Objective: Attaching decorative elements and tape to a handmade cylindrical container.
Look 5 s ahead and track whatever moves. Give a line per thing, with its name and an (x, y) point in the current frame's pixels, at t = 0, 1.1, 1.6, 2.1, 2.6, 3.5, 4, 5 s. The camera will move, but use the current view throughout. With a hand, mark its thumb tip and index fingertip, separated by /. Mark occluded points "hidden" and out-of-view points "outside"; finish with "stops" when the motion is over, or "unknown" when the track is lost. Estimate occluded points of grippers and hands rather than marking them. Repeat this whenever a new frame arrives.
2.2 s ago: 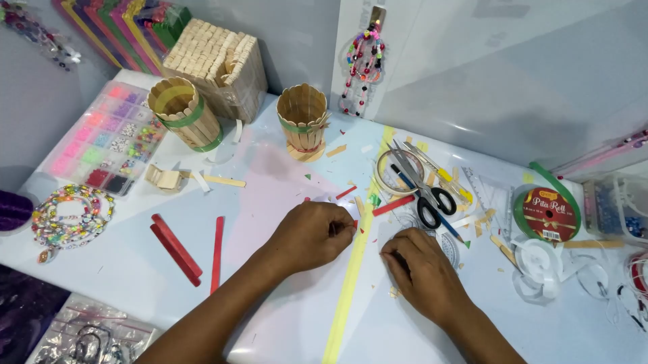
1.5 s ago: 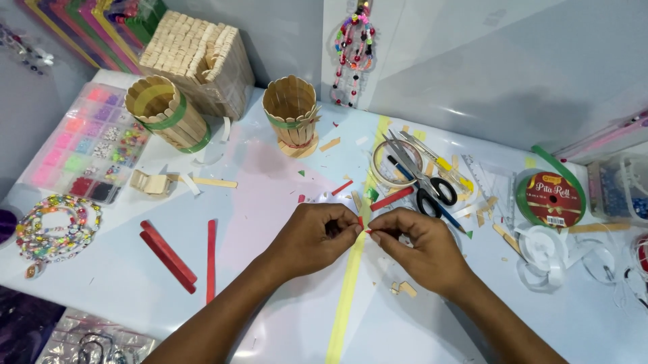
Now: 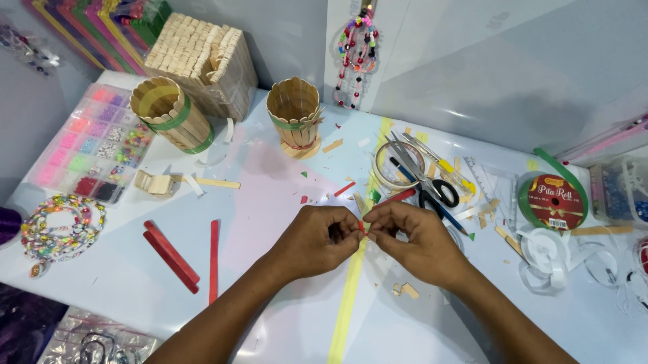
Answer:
black-handled scissors: (422, 183) (422, 183) (422, 183) (422, 183) (422, 183) (422, 183) (423, 183) (396, 228)
tiny red craft-stick piece: (362, 226) (359, 220) (354, 218) (357, 221) (358, 216) (350, 207) stops
left hand: (357, 240)/(357, 239) (352, 230)/(352, 230) (351, 228)/(348, 234) (353, 235)/(350, 236) (353, 225)/(354, 223) (344, 218)/(349, 214) (345, 220)/(349, 217) (350, 217)/(351, 219)
right hand: (375, 237)/(365, 222) (367, 227)/(362, 218) (368, 246)/(361, 244) (362, 223)/(357, 218) (361, 215)/(356, 213) (432, 208)/(430, 193) (431, 205)/(435, 180) (407, 268)/(396, 228)

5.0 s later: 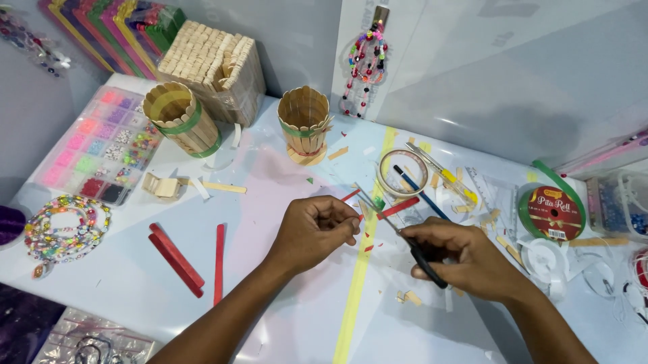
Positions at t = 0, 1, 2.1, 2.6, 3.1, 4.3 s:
black-handled scissors: (401, 235) (387, 240) (391, 241) (393, 244) (391, 243) (391, 249)
tiny red craft-stick piece: (360, 217) (362, 220) (366, 222) (368, 225) (366, 222) (368, 233)
left hand: (357, 223)/(358, 225) (356, 224)/(359, 224) (363, 227)/(364, 230) (361, 228)/(364, 231) (364, 227)/(364, 230) (367, 235)/(366, 235)
right hand: (411, 275)/(400, 235) (396, 271)/(382, 237) (399, 276)/(387, 236) (403, 279)/(388, 241) (401, 276)/(388, 238) (403, 283)/(385, 243)

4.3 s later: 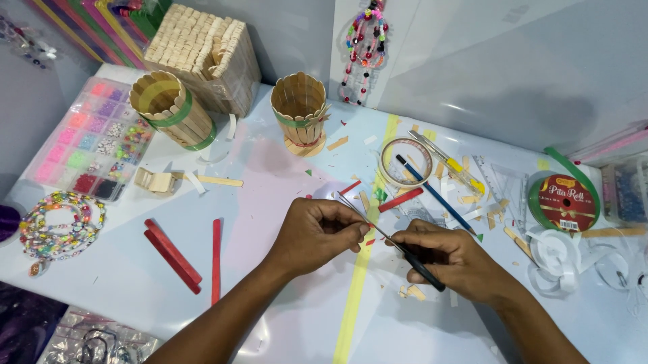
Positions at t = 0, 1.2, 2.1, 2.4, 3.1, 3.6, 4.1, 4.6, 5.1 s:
black-handled scissors: (394, 243) (417, 206) stops
craft-stick container with flower: (301, 112) (301, 112) (301, 112) (301, 112) (310, 107) (309, 123) (296, 119) (290, 118) (288, 122)
tiny red craft-stick piece: (370, 226) (365, 207) (374, 206) (381, 188) (398, 172) (373, 165) (322, 127) (302, 122) (290, 125)
left hand: (368, 229)/(367, 229) (356, 213)/(359, 210) (366, 211)/(373, 206) (350, 191)/(352, 171) (304, 129)/(321, 80) (300, 125)/(307, 65) (287, 121)/(290, 67) (285, 123)/(283, 66) (283, 126)/(282, 67)
right hand: (406, 277)/(388, 236) (420, 239)/(422, 201) (379, 205)/(381, 200) (388, 187)/(382, 182) (405, 175)/(400, 165) (377, 160)/(377, 151) (322, 135)/(319, 119) (306, 129)/(316, 110) (298, 131)/(309, 112)

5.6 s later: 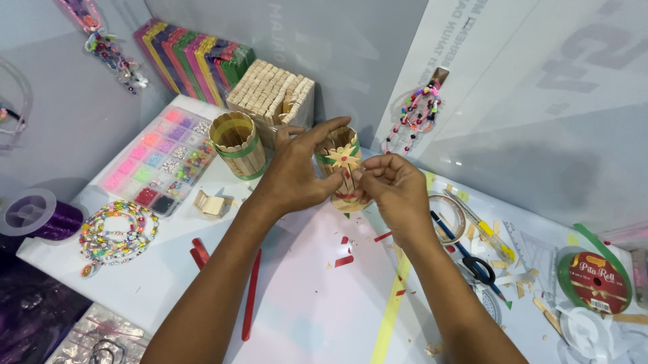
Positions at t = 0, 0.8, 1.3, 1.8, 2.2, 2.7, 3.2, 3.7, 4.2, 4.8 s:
right hand: (356, 177)/(363, 167) (348, 174)/(356, 169) (350, 175)/(351, 167) (350, 174)/(349, 167) (350, 173)/(350, 166) (349, 175)/(350, 169) (348, 174)/(350, 171) (349, 174)/(350, 170) (387, 176)/(388, 166) (418, 230)/(411, 226)

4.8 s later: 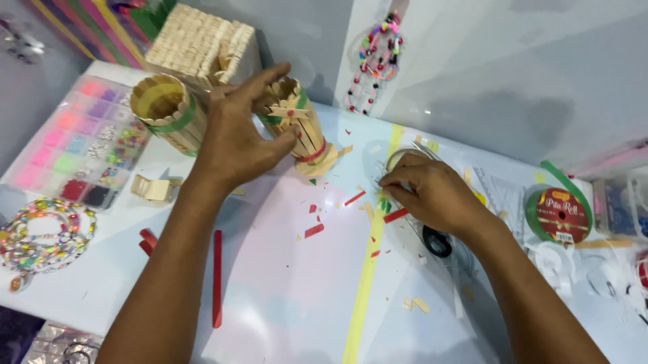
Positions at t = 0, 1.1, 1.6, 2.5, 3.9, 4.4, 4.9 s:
tiny red craft-stick piece: hidden (359, 190) (305, 134) stops
right hand: (386, 190)/(380, 187) (369, 194)/(366, 188) (313, 138)/(309, 127) (309, 135)/(307, 125) (310, 136)/(312, 128) stops

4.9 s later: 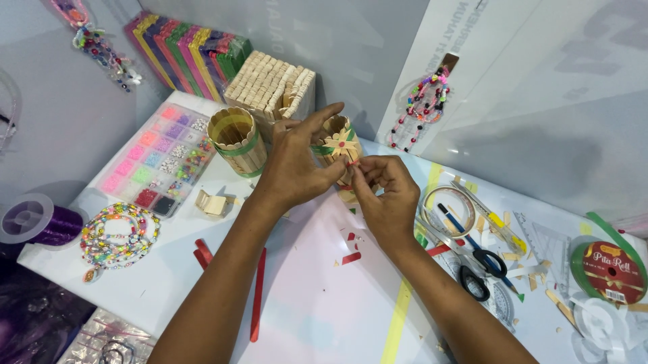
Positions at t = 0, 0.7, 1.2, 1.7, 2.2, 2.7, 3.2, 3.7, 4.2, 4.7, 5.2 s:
craft-stick container with flower: (341, 155) (344, 158) (344, 157) (346, 162) (350, 170) (353, 165) (356, 165) (359, 164) (355, 163) (361, 175) (355, 165)
tiny red craft-stick piece: (353, 164) (350, 171) (350, 170) (370, 176) (365, 179) (365, 171) (367, 171) (365, 172) (367, 170) (399, 221) (420, 288)
left hand: (341, 164)/(340, 106) (340, 171)/(347, 106) (342, 170)/(348, 104) (341, 168)/(343, 105) (348, 175)/(352, 113) (361, 176)/(359, 114) (361, 180)/(364, 115) (362, 186)/(371, 128) (360, 169)/(365, 129) (366, 175)/(368, 161) (356, 176)/(362, 160)
right hand: (356, 170)/(363, 163) (353, 174)/(370, 143) (353, 171)/(363, 161) (371, 179)/(379, 178) (371, 185)/(366, 177) (370, 180)/(368, 170) (372, 177)/(373, 173) (372, 180)/(373, 179) (371, 178)/(371, 177) (404, 229)/(404, 226) (425, 298)/(423, 296)

